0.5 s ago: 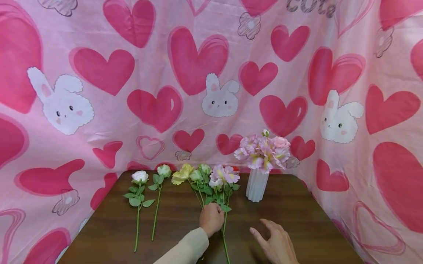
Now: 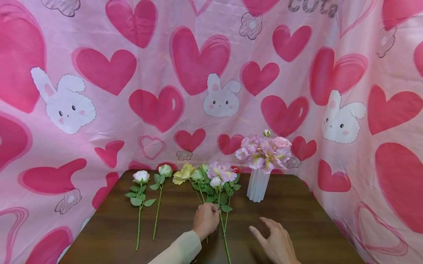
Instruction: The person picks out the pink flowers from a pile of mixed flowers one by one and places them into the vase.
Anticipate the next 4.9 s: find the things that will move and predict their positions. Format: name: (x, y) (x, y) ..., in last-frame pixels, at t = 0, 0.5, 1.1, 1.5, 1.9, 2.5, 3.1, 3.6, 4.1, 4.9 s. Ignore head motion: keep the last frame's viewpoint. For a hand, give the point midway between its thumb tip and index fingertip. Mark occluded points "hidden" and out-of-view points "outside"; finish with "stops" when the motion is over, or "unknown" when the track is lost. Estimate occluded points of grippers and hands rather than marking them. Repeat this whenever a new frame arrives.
pink and yellow ruffled flower with stem: (221, 176) (222, 178) (220, 182) (223, 185) (228, 187) (238, 188) (247, 191) (253, 193) (259, 197) (265, 196)
left hand: (219, 216) (218, 221) (217, 229) (219, 233) (224, 236) (231, 237) (236, 237) (238, 238) (239, 240) (238, 234)
right hand: (256, 225) (255, 224) (255, 222) (253, 221) (254, 221) (252, 220) (250, 218) (248, 213) (249, 214) (254, 212)

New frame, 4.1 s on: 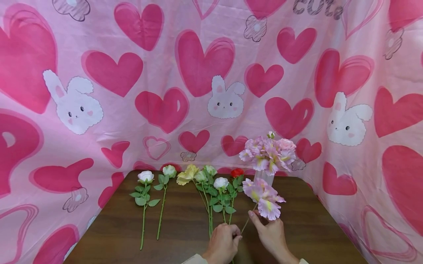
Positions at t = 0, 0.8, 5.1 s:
pink and yellow ruffled flower with stem: (262, 199) (269, 198) (291, 162)
left hand: (242, 241) (241, 236) (213, 229)
right hand: (252, 215) (257, 214) (284, 168)

